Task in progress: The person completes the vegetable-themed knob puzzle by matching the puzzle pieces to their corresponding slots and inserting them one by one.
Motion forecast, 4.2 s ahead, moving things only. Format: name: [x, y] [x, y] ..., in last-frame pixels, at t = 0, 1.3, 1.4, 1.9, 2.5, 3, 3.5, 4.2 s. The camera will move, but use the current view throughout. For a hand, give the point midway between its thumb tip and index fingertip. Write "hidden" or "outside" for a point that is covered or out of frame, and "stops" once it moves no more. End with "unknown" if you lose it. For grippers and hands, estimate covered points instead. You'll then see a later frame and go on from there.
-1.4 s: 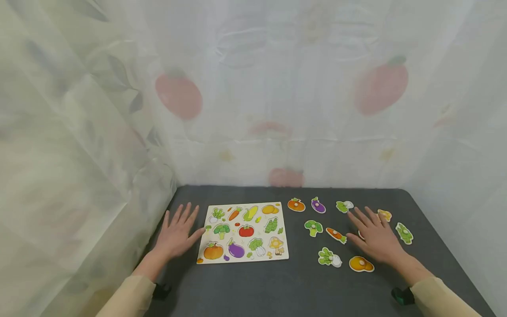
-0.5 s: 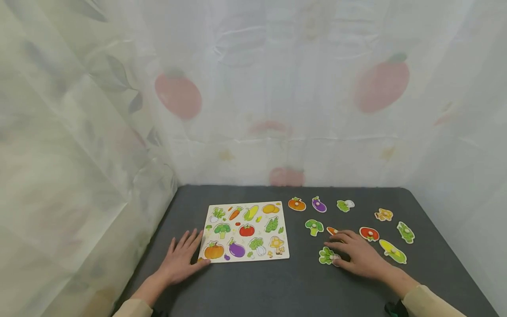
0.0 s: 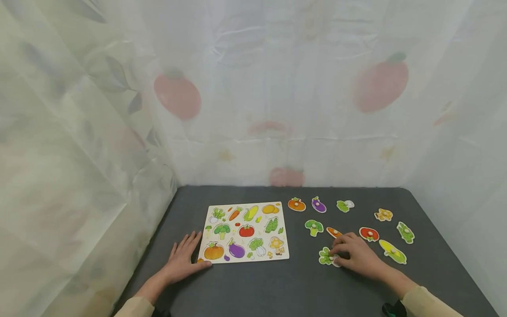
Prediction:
white radish puzzle piece: [330, 257] [329, 257] [329, 257] [329, 257] [328, 257] [322, 246] [279, 230] [252, 217]
right hand: [327, 260] [326, 260] [326, 260] [325, 259] [325, 259] [319, 249] [278, 232] [248, 219]

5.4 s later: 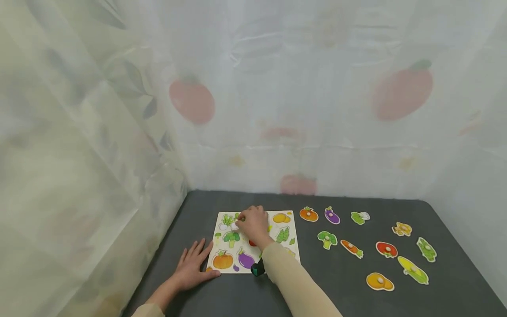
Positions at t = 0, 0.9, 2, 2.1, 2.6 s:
white radish puzzle piece: [238, 221] [227, 221] stops
right hand: [231, 222] [223, 221] [220, 223] [220, 223] [232, 209]

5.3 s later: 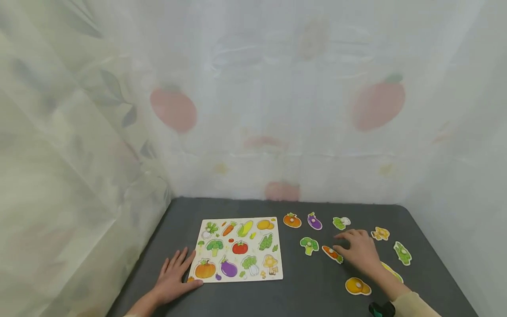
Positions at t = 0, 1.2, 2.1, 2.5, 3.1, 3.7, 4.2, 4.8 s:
right hand: [330, 243] [327, 254] stops

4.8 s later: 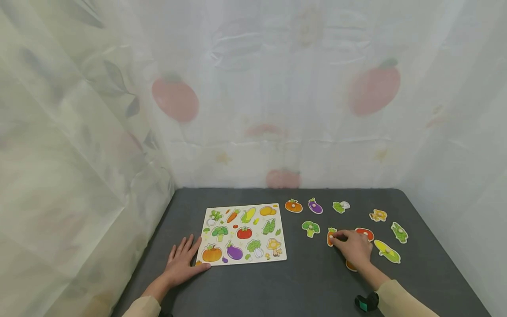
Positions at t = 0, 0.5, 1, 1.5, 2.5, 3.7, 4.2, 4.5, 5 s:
orange carrot puzzle piece: [331, 237] [331, 237] [331, 237] [331, 234] [262, 211] [233, 216] stops
right hand: [328, 239] [328, 239] [328, 239] [326, 235] [256, 213] [229, 216] stops

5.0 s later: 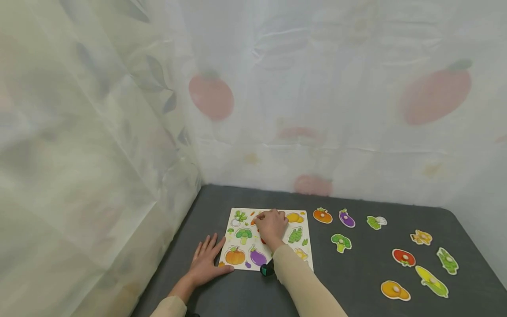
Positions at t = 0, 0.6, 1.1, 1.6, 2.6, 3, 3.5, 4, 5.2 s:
right hand: [251, 221] [254, 218] [295, 213] [345, 232] [429, 263] [425, 275] [425, 278] stops

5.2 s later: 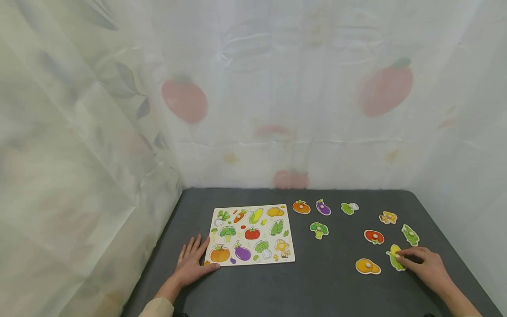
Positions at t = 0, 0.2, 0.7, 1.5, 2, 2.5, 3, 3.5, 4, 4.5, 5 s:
yellow corn puzzle piece: [397, 258] [397, 258] [396, 258] [397, 258] [381, 244] [325, 226] [286, 217] [265, 216] [257, 216] stops
right hand: [393, 257] [393, 257] [394, 257] [394, 256] [378, 246] [321, 227] [282, 218] [259, 216] [252, 216] stops

